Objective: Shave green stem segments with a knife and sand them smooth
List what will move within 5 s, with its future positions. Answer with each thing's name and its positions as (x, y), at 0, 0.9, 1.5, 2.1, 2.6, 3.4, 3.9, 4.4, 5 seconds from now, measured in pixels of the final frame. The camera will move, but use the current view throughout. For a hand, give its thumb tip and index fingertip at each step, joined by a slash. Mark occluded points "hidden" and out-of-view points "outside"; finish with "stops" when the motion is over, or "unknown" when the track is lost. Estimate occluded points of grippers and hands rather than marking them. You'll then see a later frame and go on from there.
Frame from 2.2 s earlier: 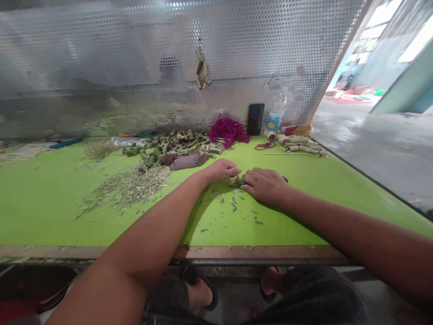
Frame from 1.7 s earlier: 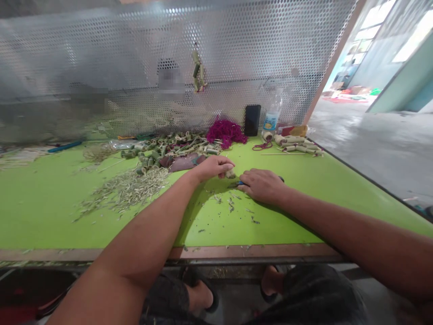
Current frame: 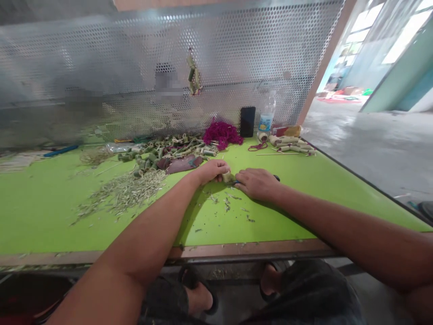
blue and black utility knife: (237, 182) (241, 176) (238, 179) (239, 181) (237, 181) (240, 178) (239, 178) (238, 179) (242, 174)
left hand: (232, 170)/(227, 173) (236, 172)/(230, 177) (237, 172)/(228, 176) (233, 167)/(227, 173) (239, 173)/(240, 173) stops
right hand: (235, 185)/(240, 183) (238, 179)/(243, 179) (236, 183)/(241, 182) (236, 185)/(239, 183) (236, 184)/(240, 182) (238, 180)/(243, 180) (237, 182)/(240, 180) (235, 182)/(240, 180) (240, 177)/(245, 177)

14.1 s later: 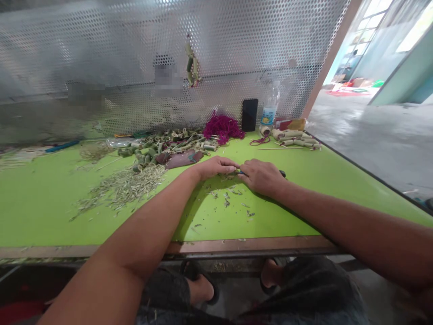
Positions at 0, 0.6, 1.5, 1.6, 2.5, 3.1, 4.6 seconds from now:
blue and black utility knife: (241, 172) (238, 175) (258, 145) (255, 147) (251, 154) (252, 154) (250, 149)
short green stem segment: (232, 173) (231, 174) (227, 146) (226, 148) (233, 157) (235, 158) (224, 151)
left hand: (235, 171)/(239, 168) (233, 173)/(237, 169) (232, 149)/(228, 140) (230, 151)/(226, 142) (239, 162)/(235, 151) (242, 164)/(238, 153) (234, 158)/(228, 145)
right hand: (239, 175)/(243, 173) (236, 179)/(240, 177) (241, 149)/(245, 144) (240, 150)/(242, 145) (241, 158)/(244, 161) (244, 158)/(251, 162) (242, 152)/(243, 150)

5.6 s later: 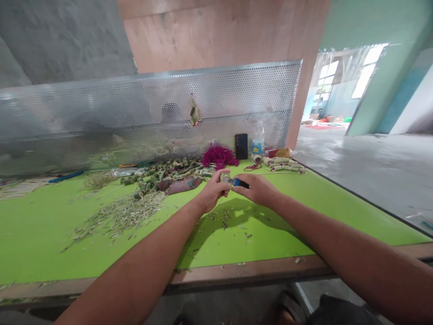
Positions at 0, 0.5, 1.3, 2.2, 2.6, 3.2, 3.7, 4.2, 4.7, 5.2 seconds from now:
left hand: (232, 187)/(230, 172) (235, 182)/(229, 174) (235, 182)/(231, 176) (234, 179)/(229, 172) (235, 180)/(230, 173) (234, 175)/(227, 175) (233, 179)/(228, 168) (233, 184)/(232, 169) (235, 184)/(231, 177) (233, 176)/(228, 173)

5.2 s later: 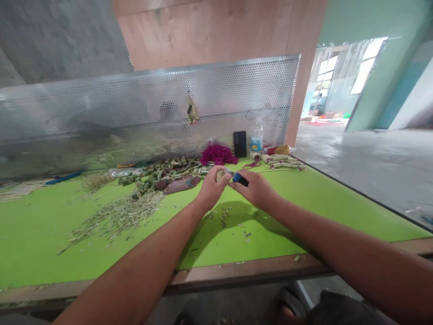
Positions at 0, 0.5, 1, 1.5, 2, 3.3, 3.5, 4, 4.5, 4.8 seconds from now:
short green stem segment: (221, 175) (221, 176) (224, 177) (222, 177) (221, 176) (224, 181) (224, 177) (225, 180) stops
left hand: (231, 174)/(226, 171) (233, 180)/(229, 170) (236, 182)/(232, 173) (235, 181)/(229, 174) (232, 179)/(226, 170) (229, 188)/(230, 171) (230, 184)/(229, 170) (236, 188)/(233, 175) (240, 189)/(232, 179) (240, 185)/(232, 178)
right hand: (230, 183)/(238, 185) (232, 188)/(239, 188) (231, 189)/(238, 190) (230, 188)/(237, 187) (229, 188)/(237, 187) (232, 184)/(241, 185) (232, 183)/(241, 184) (237, 192)/(238, 189) (237, 190)/(239, 191) (237, 188)/(241, 188)

